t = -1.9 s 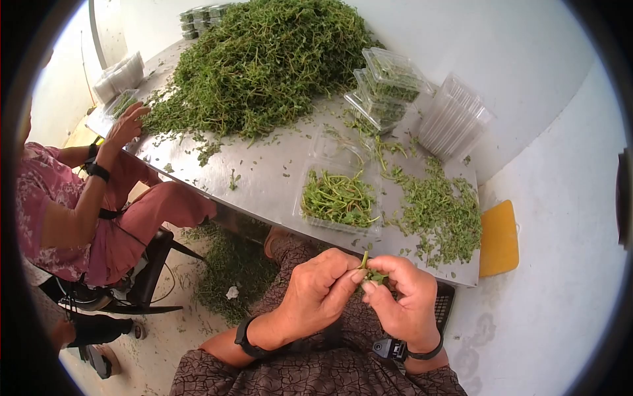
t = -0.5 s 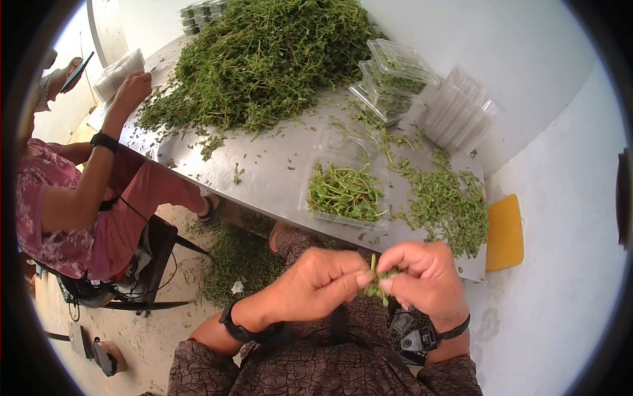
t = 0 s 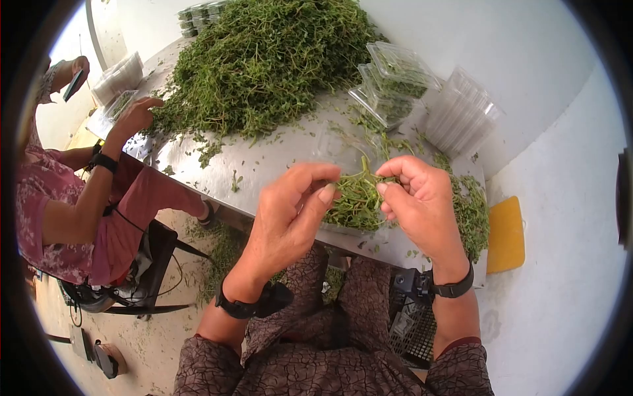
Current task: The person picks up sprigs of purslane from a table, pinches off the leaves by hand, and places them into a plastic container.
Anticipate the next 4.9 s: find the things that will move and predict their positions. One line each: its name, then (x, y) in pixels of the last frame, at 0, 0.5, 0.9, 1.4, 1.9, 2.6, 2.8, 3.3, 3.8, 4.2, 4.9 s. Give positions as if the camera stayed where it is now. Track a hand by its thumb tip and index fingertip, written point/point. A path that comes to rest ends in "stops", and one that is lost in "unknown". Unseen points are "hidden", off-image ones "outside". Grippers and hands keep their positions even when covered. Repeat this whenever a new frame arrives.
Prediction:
open clear clamshell container of purslane: (351, 200) (351, 200) (351, 200) (351, 200) (351, 200) (351, 200) (351, 200) (351, 200) (351, 200) (349, 198) (293, 207)
purslane sprig: (370, 176) (356, 184) hidden hidden hidden hidden hidden hidden hidden hidden hidden
left hand: (324, 186)/(336, 177) (303, 210)/(321, 190) (296, 209)/(317, 188) (309, 214)/(324, 197) (309, 217)/(323, 197) (347, 225)/(349, 194) (351, 223)/(349, 194) (277, 251)/(288, 250) (316, 278)/(314, 271) (312, 235)/(323, 211) (266, 248)/(271, 235)
right hand: (381, 186)/(375, 178) (373, 192)/(360, 177) (368, 195)/(356, 172) (361, 193)/(353, 172) (367, 193)/(346, 178) (378, 208)/(367, 188) (383, 210)/(375, 186) (434, 176)/(431, 152) (366, 107)/(360, 82) (373, 129)/(371, 114) (296, 113)/(292, 71)

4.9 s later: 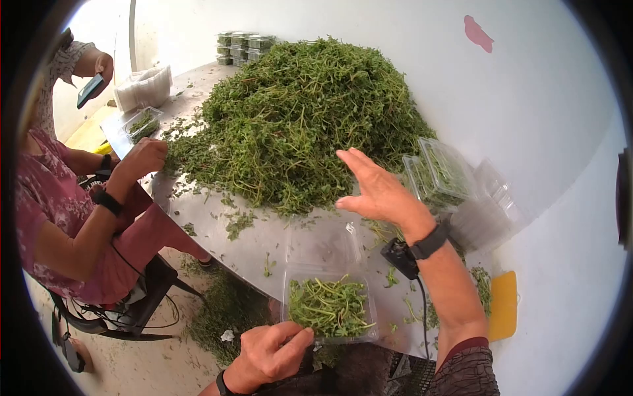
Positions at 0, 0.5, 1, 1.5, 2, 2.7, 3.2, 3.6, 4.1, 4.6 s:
open clear clamshell container of purslane: (328, 303) (324, 305) (323, 306) (327, 336) (319, 330) (364, 291) stops
handful of purslane: (328, 190) (308, 183) (314, 190) (359, 224) (402, 255) (446, 275) stops
purslane sprig: hidden hidden hidden hidden hidden hidden (464, 288) (472, 280) (482, 284) (407, 358)
left hand: (299, 339)/(310, 333) (298, 338)/(305, 334) (292, 342)/(304, 334) (285, 358)/(299, 357) (279, 353)/(291, 357) (323, 319)/(340, 312) (326, 331)/(344, 323) (334, 333)/(352, 328) (374, 341)/(395, 331) (391, 377)/(401, 355)
right hand: (342, 205)/(343, 155) (301, 184)/(297, 137) (328, 186)/(310, 169) (384, 231)/(367, 213) (424, 268)/(411, 248) (465, 293)/(472, 265) (465, 298)/(470, 287) (482, 283)/(482, 286) (490, 292)/(490, 289) (417, 357)/(419, 354)

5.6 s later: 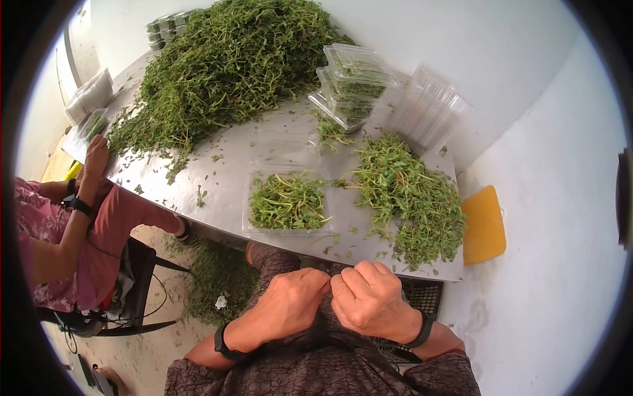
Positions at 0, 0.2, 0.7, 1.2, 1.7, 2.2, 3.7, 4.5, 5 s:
purslane sprig: (330, 282) (332, 284) (310, 264) (280, 193) hidden hidden hidden hidden hidden
purslane sprig: hidden hidden hidden hidden hidden (408, 165) (333, 277) (352, 289) (335, 285)
left hand: (320, 288)/(325, 283) (321, 289)/(326, 285) (301, 261)/(323, 261) (266, 199)/(279, 184) (265, 220)/(270, 195) (277, 250)/(283, 237) (347, 283)/(357, 276) (330, 289)/(350, 291) (336, 292)/(335, 303)
right hand: (346, 292)/(342, 282) (346, 287)/(343, 282) (314, 273)/(309, 264) (345, 254)/(341, 250) (408, 190)/(413, 178) (410, 169)/(413, 172) (336, 256)/(318, 256) (360, 268)/(338, 271) (348, 271)/(333, 271)

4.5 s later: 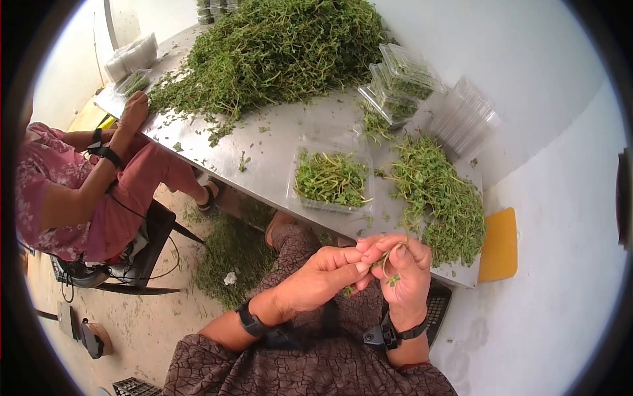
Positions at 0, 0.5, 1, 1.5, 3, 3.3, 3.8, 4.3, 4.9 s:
purslane sprig: (386, 267) (368, 263) (389, 279) (398, 259) hidden hidden hidden hidden hidden
purslane sprig: hidden hidden hidden hidden hidden hidden hidden (419, 176) (441, 174)
left hand: (364, 265)/(381, 271) (367, 271)/(363, 282) (373, 290)/(369, 303) (334, 174)/(348, 152) (301, 240)/(312, 225) (329, 266)/(341, 253) (343, 276)/(360, 266) (338, 278)/(355, 267) (352, 256)/(367, 241)
right hand: (398, 246)/(376, 248) (385, 249)/(370, 248) (406, 254)/(386, 261) (415, 240)/(396, 250) (385, 179)/(391, 158) (445, 198)/(449, 182) (423, 197)/(431, 173) (418, 180)/(423, 172) (440, 172)/(435, 179)

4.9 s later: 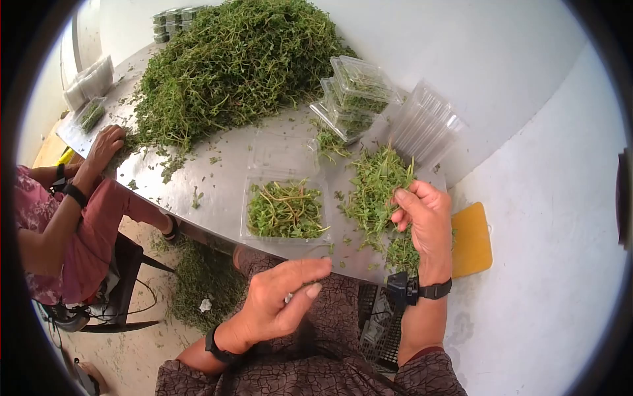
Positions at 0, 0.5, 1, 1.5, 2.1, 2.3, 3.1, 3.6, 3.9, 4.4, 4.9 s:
purslane sprig: (401, 193) (333, 256) (302, 266) (317, 295) (324, 309) (337, 312) (319, 293) (287, 192) hidden hidden hidden
left hand: (313, 289)/(327, 274) (330, 285)/(326, 232) (305, 264)/(327, 266) (315, 300)/(318, 289) (311, 314)/(319, 296) (318, 321)/(326, 308) (314, 293)/(331, 288) (265, 201)/(287, 179) (250, 212)/(272, 172) (262, 244)/(276, 214) (272, 243)/(273, 206)
right hand: (398, 190)/(394, 199) (338, 262)/(336, 253) (314, 304)/(312, 275) (331, 302)/(329, 279) (335, 307)/(330, 302) (347, 299)/(342, 293) (322, 287)/(316, 264) (345, 286)/(331, 277) (347, 284)/(339, 273) (333, 240)/(330, 214) (293, 221)/(291, 193)

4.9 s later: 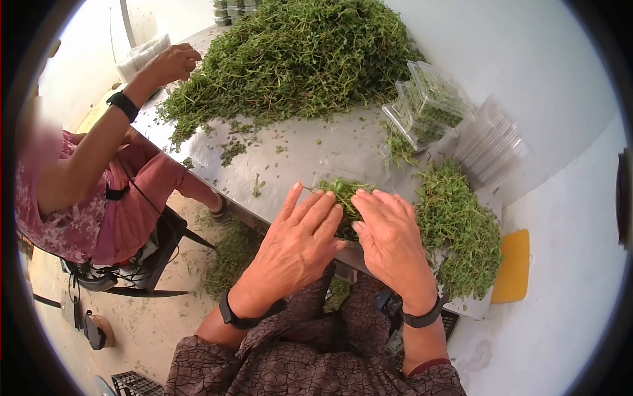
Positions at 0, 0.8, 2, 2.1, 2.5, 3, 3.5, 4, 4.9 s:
purslane sprig: hidden hidden hidden hidden hidden hidden (437, 195) (470, 188) (498, 186)
left hand: (332, 244)/(340, 208) (318, 219)/(326, 194) (337, 229)/(336, 210) (338, 231)/(336, 210) (340, 232)/(339, 211) (332, 234)/(338, 207) (304, 244)/(317, 225) (305, 251)/(321, 240) (399, 266)/(414, 239)
right hand: (358, 226)/(360, 198) (342, 233)/(338, 207) (377, 210)/(370, 186) (375, 209)/(369, 185) (356, 219)/(363, 208) (421, 208)/(422, 186) (443, 202)/(440, 201) (474, 189)/(471, 186) (496, 190)/(493, 184)

